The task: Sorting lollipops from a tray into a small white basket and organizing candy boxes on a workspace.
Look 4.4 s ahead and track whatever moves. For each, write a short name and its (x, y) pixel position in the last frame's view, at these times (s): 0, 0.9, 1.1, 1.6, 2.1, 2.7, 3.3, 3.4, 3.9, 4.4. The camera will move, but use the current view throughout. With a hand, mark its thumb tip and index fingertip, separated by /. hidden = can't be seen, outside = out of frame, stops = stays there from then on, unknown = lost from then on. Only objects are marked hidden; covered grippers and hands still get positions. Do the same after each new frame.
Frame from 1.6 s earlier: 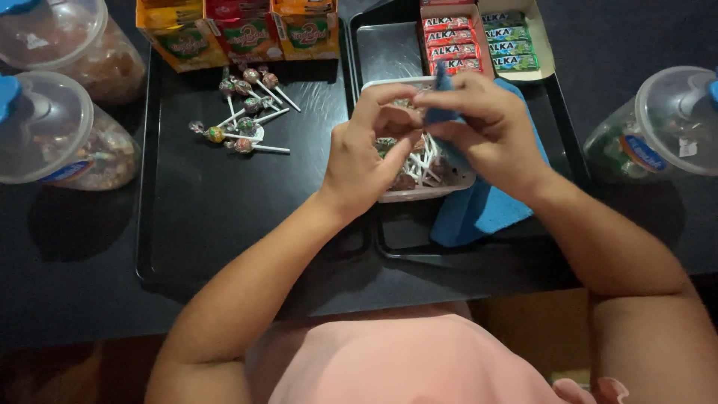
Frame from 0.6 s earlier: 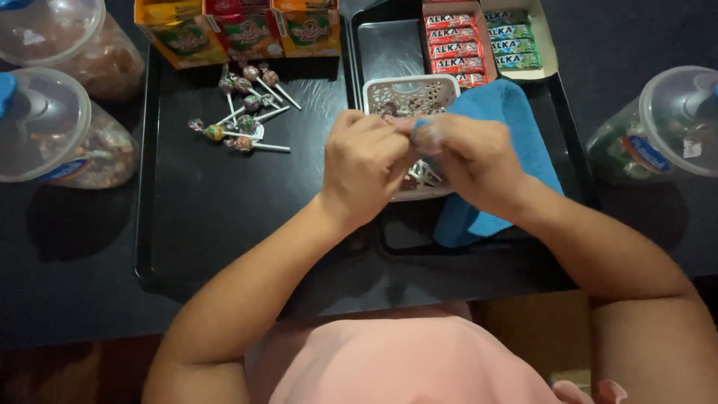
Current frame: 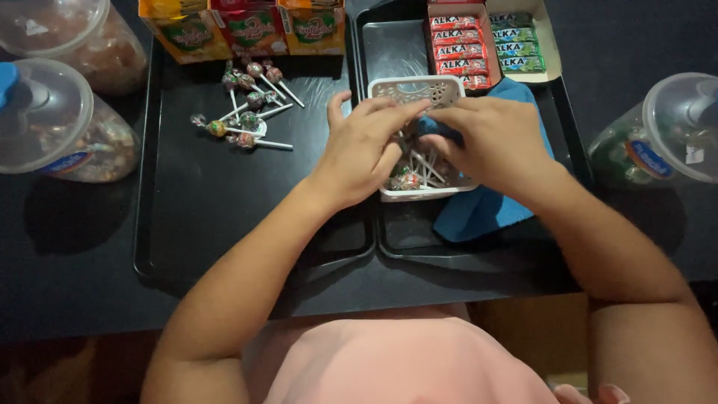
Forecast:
blue cloth: (488, 196) (485, 171) (487, 156) (516, 148) (504, 137) (489, 189) (495, 182) (498, 182) (483, 188) (483, 181)
wrapped lollipop: (263, 116) (327, 86) (342, 80) (401, 114) (410, 97) (422, 75) hidden hidden hidden hidden
red wrapped lollipop: (283, 84) (283, 84) (283, 84) (283, 84) (283, 84) (283, 84) (283, 84) (285, 86) (299, 95) (315, 85)
left hand: (388, 144)/(425, 108) (256, 107)/(263, 102) (362, 80)/(352, 80) (417, 123)/(416, 122) (409, 119)/(412, 130) (381, 91)/(390, 81) (271, 100)/(284, 60) (285, 108)/(291, 71) (297, 107)/(312, 93) (333, 73)/(345, 53)
right hand: (433, 138)/(433, 116) (475, 64)/(477, 80) (509, 50)/(498, 66) (438, 127)/(418, 101) (402, 189)/(402, 110) (462, 96)/(446, 88) (460, 109)/(463, 95) (467, 95)/(471, 75) (439, 119)/(446, 70) (441, 110)/(447, 60)

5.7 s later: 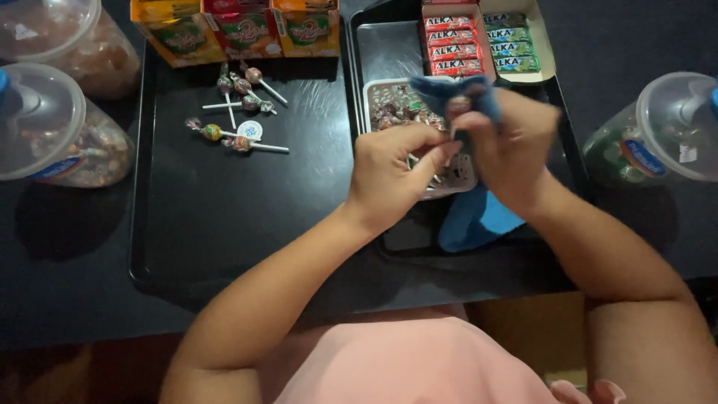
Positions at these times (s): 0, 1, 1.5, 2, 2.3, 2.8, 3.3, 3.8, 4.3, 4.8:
blue cloth: (477, 196) (487, 203) (497, 175) (499, 180) (486, 178) (501, 197) (473, 190) (482, 202) (486, 196) (486, 195)
red wrapped lollipop: (264, 84) (264, 84) (264, 84) (372, 97) (460, 107) (419, 120) (434, 111) (417, 117) hidden hidden
left hand: (449, 147)/(456, 146) (370, 90)/(382, 63) (276, 74)/(254, 71) (288, 65)/(285, 50) (433, 141)/(449, 117) (411, 128)/(411, 106) (427, 136)/(425, 133) (422, 129)/(415, 104) (383, 94)/(393, 64) (262, 67)/(281, 42)
right hand: (448, 114)/(454, 123) (426, 137)/(458, 146) (470, 94)/(480, 91) (480, 84)/(476, 89) (475, 82)/(463, 41) (424, 131)/(417, 115) (446, 112)/(424, 94) (428, 130)/(425, 124) (435, 135)/(452, 145) (422, 139)/(460, 150)

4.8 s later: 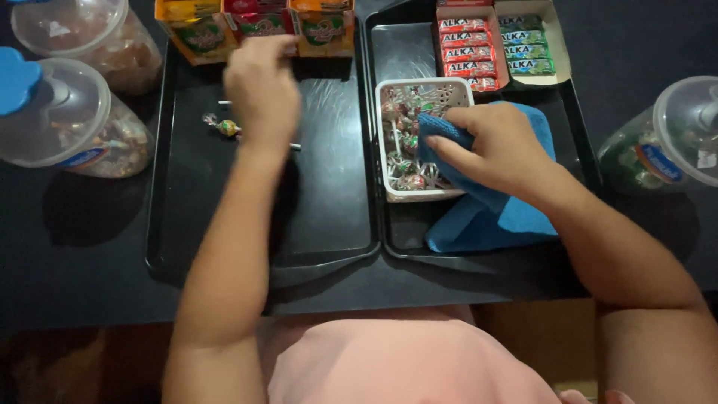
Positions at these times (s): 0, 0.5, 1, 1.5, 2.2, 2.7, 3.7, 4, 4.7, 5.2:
blue cloth: (494, 196) (493, 191) (493, 202) (490, 203) (498, 199) (492, 183) (509, 192) (507, 186) (509, 185) (518, 147)
green wrapped lollipop: (262, 97) (269, 94) (322, 100) (429, 113) (440, 112) (448, 111) hidden hidden hidden hidden
red wrapped lollipop: (266, 91) (266, 91) (266, 91) (266, 91) (266, 91) (266, 91) (266, 91) (266, 91) (302, 98) (405, 127)
left hand: (276, 65)/(295, 40) (273, 91)/(274, 82) (444, 144)/(442, 111) (424, 114)/(419, 121) (411, 122)/(425, 127) (432, 132)/(429, 138) (418, 168)/(407, 157) (357, 69)/(365, 77) (295, 93)/(301, 91) (436, 133)/(443, 112)
right hand: (431, 138)/(469, 150) (456, 103)/(460, 130) (458, 111)/(443, 94) (443, 123)/(440, 96) (448, 136)/(418, 110) (491, 80)/(468, 77) (472, 131)/(471, 116) (458, 138)/(456, 117) (465, 128)/(464, 110) (440, 134)/(414, 100)

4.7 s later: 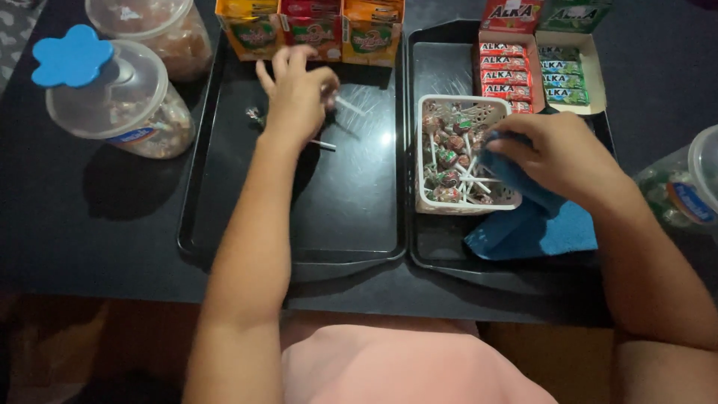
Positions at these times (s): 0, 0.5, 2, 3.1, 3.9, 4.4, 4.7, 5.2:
blue cloth: (533, 208) (556, 171) (518, 219) (528, 177) (521, 197) (543, 196) (518, 225) (516, 214)
red wrapped lollipop: (339, 103) (453, 141) (459, 133) hidden hidden hidden hidden hidden
green wrapped lollipop: (306, 93) (306, 93) (306, 93) (403, 62) (486, 125) (471, 130) (487, 129) hidden
left hand: (330, 98)/(336, 97) (470, 149)/(480, 130) (456, 133)/(457, 125) (407, 79)/(407, 43) (462, 150)/(489, 112) (475, 152)/(468, 122) (477, 142)/(477, 121) (446, 133)/(448, 129)
right hand: (495, 148)/(494, 131) (478, 151)/(459, 115) (467, 153)/(481, 142) (559, 80)/(546, 83) (535, 124)/(533, 125) (461, 159)/(468, 111) (471, 149)/(487, 159) (503, 115)/(502, 129)

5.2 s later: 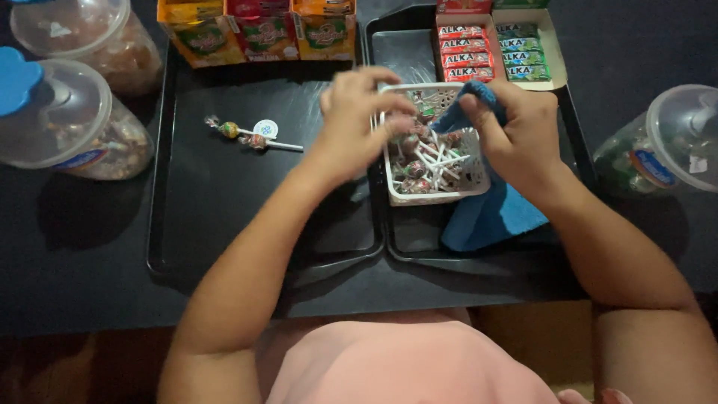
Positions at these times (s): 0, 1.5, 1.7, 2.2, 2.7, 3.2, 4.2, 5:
blue cloth: (488, 196) (509, 199) (533, 163) (502, 198) (497, 197) stops
red wrapped lollipop: (270, 144) (457, 107) (451, 103) (438, 93) hidden hidden hidden hidden
yellow-green wrapped lollipop: (236, 130) (236, 130) (236, 130) (236, 130) (236, 130) (240, 115) (326, 87) (453, 118)
left hand: (412, 121)/(414, 117) (442, 110)/(440, 112) (449, 119)/(453, 114) (442, 112)/(438, 93) (376, 81)/(376, 55) (262, 127)/(265, 123) (358, 98)/(356, 88) (457, 127)/(459, 119)
right hand: (465, 97)/(467, 111) (454, 125)/(464, 96) (441, 131)/(471, 64) (455, 113)/(452, 103) (451, 141)/(469, 139) (456, 114)/(462, 87) (465, 100)/(475, 44) (464, 130)/(480, 92)

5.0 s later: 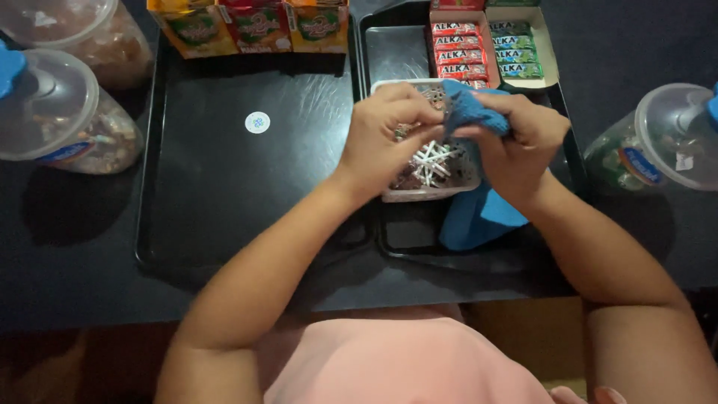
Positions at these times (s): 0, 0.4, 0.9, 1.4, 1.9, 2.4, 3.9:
blue cloth: (480, 196) (484, 191) (485, 191) (515, 169) stops
small white basket: (425, 140) (425, 140) (425, 140) (425, 140) (427, 136) (245, 106) (187, 80)
red ALKA candy box: (460, 48) (460, 48) (460, 48) (460, 48) (460, 48) (460, 48) (409, 78)
yellow-green wrapped lollipop: (440, 117) (417, 99) (396, 82) (178, 44) stops
left hand: (445, 126)/(446, 118) (434, 117)/(437, 89) (391, 75)/(396, 70) (416, 208)/(425, 83) (427, 202)/(460, 73) (232, 174)/(277, 23) (292, 276)/(301, 252)
right hand: (452, 129)/(468, 91) (436, 132)/(439, 81) (464, 98)/(456, 48) (490, 176)/(503, 104) (493, 209)/(500, 161) (496, 212)/(502, 159) (423, 150)/(413, 135)

